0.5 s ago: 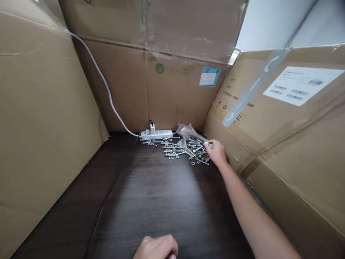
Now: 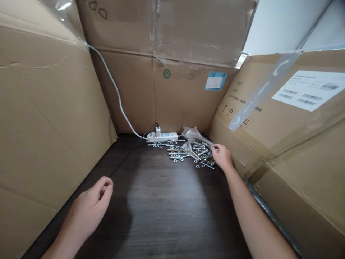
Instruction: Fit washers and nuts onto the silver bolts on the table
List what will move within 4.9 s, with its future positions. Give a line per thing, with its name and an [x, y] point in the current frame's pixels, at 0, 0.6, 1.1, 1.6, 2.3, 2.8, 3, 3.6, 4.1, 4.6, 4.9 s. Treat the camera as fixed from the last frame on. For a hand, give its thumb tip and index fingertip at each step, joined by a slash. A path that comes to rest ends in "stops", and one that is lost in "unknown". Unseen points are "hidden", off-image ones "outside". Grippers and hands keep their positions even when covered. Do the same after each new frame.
silver bolt: [176, 158] [176, 158] [176, 158] [177, 156] [170, 168] [167, 171] [165, 169] [158, 169] [162, 165] [158, 164] [163, 170]
flat silver washer: [175, 160] [175, 160] [175, 160] [175, 160] [175, 160] [175, 160] [175, 160] [173, 165] [168, 167] [166, 170] [166, 170]
right hand: [213, 148]/[211, 148] [209, 164]/[206, 165] [190, 158]/[186, 157] [185, 158]/[183, 157] [175, 175]/[170, 170] [172, 177]/[166, 174] [173, 177]/[167, 171] [176, 166]/[175, 166] [171, 170]/[169, 165] [168, 171]/[168, 172] [168, 170]/[171, 173]

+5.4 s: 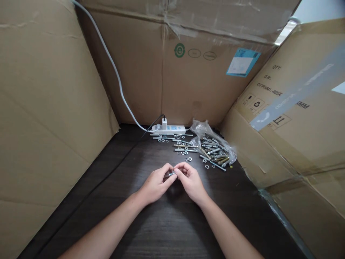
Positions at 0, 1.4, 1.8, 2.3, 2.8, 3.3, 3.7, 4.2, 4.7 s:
silver nut: [190, 159] [190, 159] [188, 160] [174, 170] [176, 173] stops
left hand: [176, 175]/[176, 177] [171, 171]/[172, 168] [171, 170]/[171, 174] [172, 173]/[172, 174] [173, 178]/[173, 175] stops
right hand: [175, 170]/[175, 171] [176, 173]/[169, 164] [190, 163]/[188, 158] [176, 172]/[174, 169] [179, 169]/[179, 180] [182, 169]/[181, 182] [183, 169]/[179, 176] [179, 177]/[173, 168] [180, 174]/[176, 172]

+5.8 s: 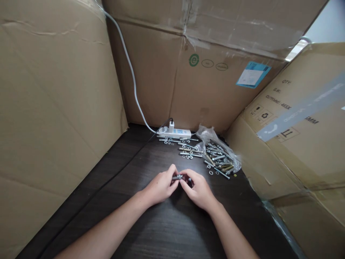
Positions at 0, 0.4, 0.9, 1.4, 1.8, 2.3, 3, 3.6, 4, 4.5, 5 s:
silver bolt: [176, 178] [177, 180] [177, 180] [178, 181] [182, 177] [184, 174] [202, 152] [215, 145] hidden hidden hidden
silver bolt: [222, 173] [222, 173] [222, 173] [222, 173] [222, 173] [222, 173] [222, 173] [222, 173] [222, 173] [215, 167] [211, 164]
silver nut: [180, 177] [181, 178] [182, 179] [183, 181] hidden hidden [209, 153] hidden hidden hidden hidden
right hand: [182, 181]/[179, 180] [182, 181]/[180, 181] [182, 178]/[184, 185] [184, 180]/[184, 184] [186, 176]/[186, 181] [189, 173]/[189, 180] [211, 152]/[210, 153] [218, 146]/[217, 147] [227, 176]/[223, 174] [222, 174]/[219, 173] [218, 170]/[216, 171]

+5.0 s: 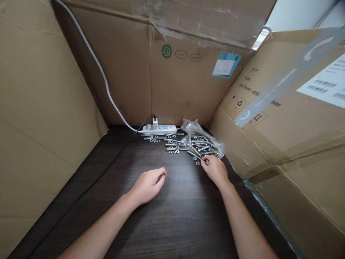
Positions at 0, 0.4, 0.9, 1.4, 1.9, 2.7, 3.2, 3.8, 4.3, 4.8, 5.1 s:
silver bolt: [196, 156] [187, 153] [162, 173] [167, 175] [165, 173] [166, 173] [166, 172] [167, 172] [167, 172] [173, 179] [174, 181]
flat silver washer: [197, 163] [197, 163] [197, 163] [197, 163] [197, 163] [197, 163] [197, 163] [198, 163] [196, 165] [179, 170] [180, 171]
left hand: [164, 177]/[165, 181] [164, 176]/[166, 178] [165, 180]/[166, 160] [172, 190]/[168, 160] [165, 181]/[169, 163] [166, 182]/[169, 163] [166, 181]/[169, 163] [165, 181]/[169, 162] [165, 181]/[169, 162] [170, 188]/[177, 168] [172, 191]/[178, 167]
right hand: [203, 161]/[203, 162] [196, 158]/[195, 158] [170, 179]/[170, 179] [171, 177]/[170, 180] [185, 167]/[182, 167] [202, 166]/[200, 163] [205, 164]/[201, 163] [199, 165]/[199, 164] [198, 165]/[202, 170] [180, 165]/[180, 175] [180, 164]/[181, 175]

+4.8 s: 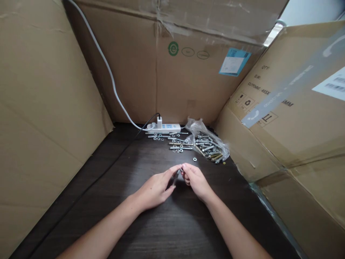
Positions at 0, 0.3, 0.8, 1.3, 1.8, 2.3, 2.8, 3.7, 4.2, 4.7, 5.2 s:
silver bolt: [176, 178] [177, 179] [176, 181] [178, 181] [176, 179] [176, 181] [179, 188] [180, 186] [176, 187] [171, 184] [170, 176]
flat silver washer: [182, 169] [183, 170] [182, 170] [183, 175] [185, 175] [186, 174] [187, 174] hidden hidden hidden [184, 188]
left hand: [173, 187]/[181, 166] [175, 190]/[182, 166] [174, 190]/[185, 174] [173, 191]/[182, 189] [172, 188]/[182, 184] [174, 190]/[178, 167] [178, 203]/[181, 176] [178, 200]/[182, 177] [177, 190]/[178, 174] [174, 186]/[172, 180] [168, 178]/[168, 181]
right hand: [183, 164]/[183, 174] [183, 163]/[184, 174] [183, 163]/[185, 175] [181, 165]/[185, 176] [180, 167]/[177, 174] [177, 171]/[173, 178] [194, 158]/[185, 159] [193, 161]/[181, 160] [190, 165]/[180, 165] [186, 169]/[183, 165] [188, 193]/[185, 189]

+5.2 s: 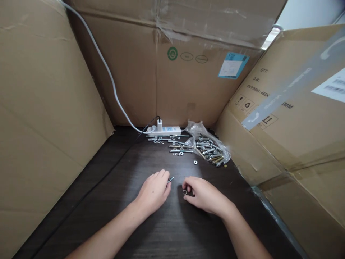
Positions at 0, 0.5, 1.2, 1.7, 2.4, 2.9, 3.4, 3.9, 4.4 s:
silver bolt: [170, 180] [167, 170] [171, 180] [171, 181] [171, 182] [170, 180] stops
flat silver washer: [184, 192] [189, 190] [178, 180] [175, 180] hidden hidden hidden hidden hidden
silver nut: [195, 162] [195, 162] [195, 162] [195, 162] [195, 164] [185, 171] [175, 177] stops
left hand: [169, 182]/[168, 185] [166, 170]/[167, 175] [174, 181]/[174, 186] [175, 183]/[175, 187] [175, 183]/[174, 188] [174, 182]/[174, 186] [174, 181]/[173, 186] [174, 181]/[174, 181] [172, 181]/[172, 179]
right hand: [189, 198]/[186, 193] [191, 193]/[187, 190] [180, 179]/[181, 178] [177, 179]/[176, 179] [196, 165]/[195, 162] [187, 171]/[183, 169] [177, 180]/[174, 176] stops

